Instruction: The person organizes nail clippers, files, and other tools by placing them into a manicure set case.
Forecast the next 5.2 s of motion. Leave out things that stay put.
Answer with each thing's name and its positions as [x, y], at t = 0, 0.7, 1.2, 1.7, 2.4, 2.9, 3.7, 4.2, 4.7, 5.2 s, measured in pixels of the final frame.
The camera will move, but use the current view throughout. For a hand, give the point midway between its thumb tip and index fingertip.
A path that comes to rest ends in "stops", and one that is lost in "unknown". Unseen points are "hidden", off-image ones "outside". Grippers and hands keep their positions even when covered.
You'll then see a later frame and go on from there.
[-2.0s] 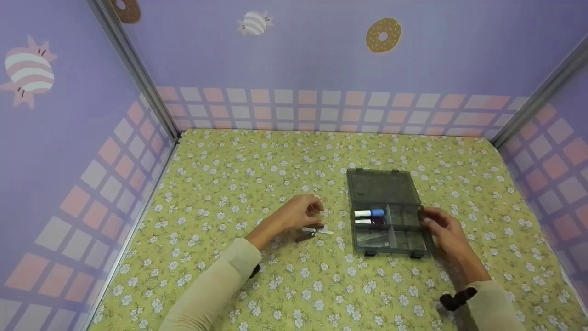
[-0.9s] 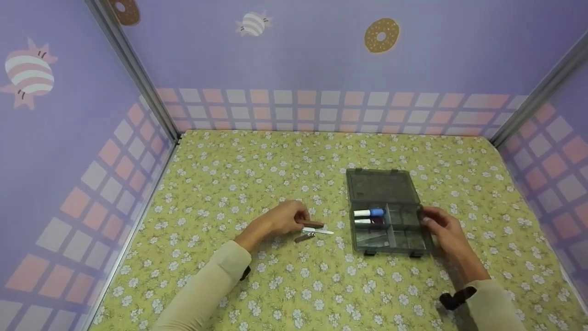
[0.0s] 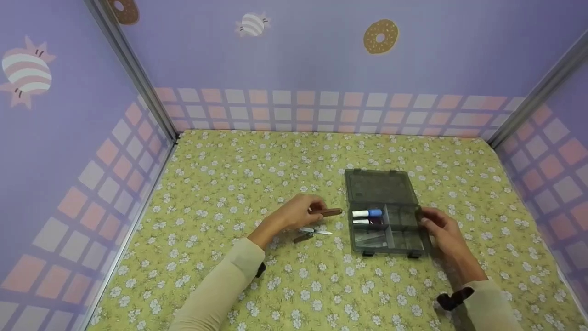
large brown nail clipper: [328, 212] [361, 207] [387, 207] [409, 211] [410, 217] [399, 219] stops
left hand: [322, 212] [355, 207] [380, 206] [400, 210] [401, 214] [385, 203] [333, 210] [310, 216] [307, 229] [307, 233]

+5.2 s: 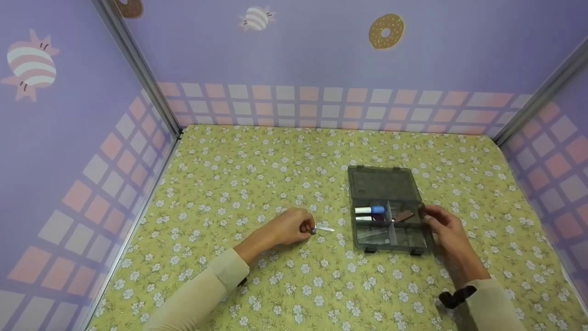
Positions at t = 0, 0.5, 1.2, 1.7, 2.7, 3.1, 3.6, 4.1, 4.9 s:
small metal nail clipper: [308, 233] [314, 229] [350, 209] [382, 205] [416, 214] [416, 216] [409, 219] stops
left hand: [310, 229] [317, 228] [351, 208] [382, 204] [413, 212] [414, 213] [395, 202] [355, 206] [323, 215]

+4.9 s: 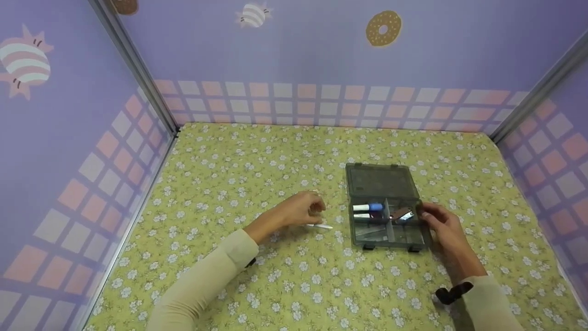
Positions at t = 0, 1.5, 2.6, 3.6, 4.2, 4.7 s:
thin silver nail file: [319, 225] [330, 217] [392, 218] [416, 229] [405, 240] [405, 240]
left hand: [321, 212] [323, 214] [384, 214] [406, 226] stops

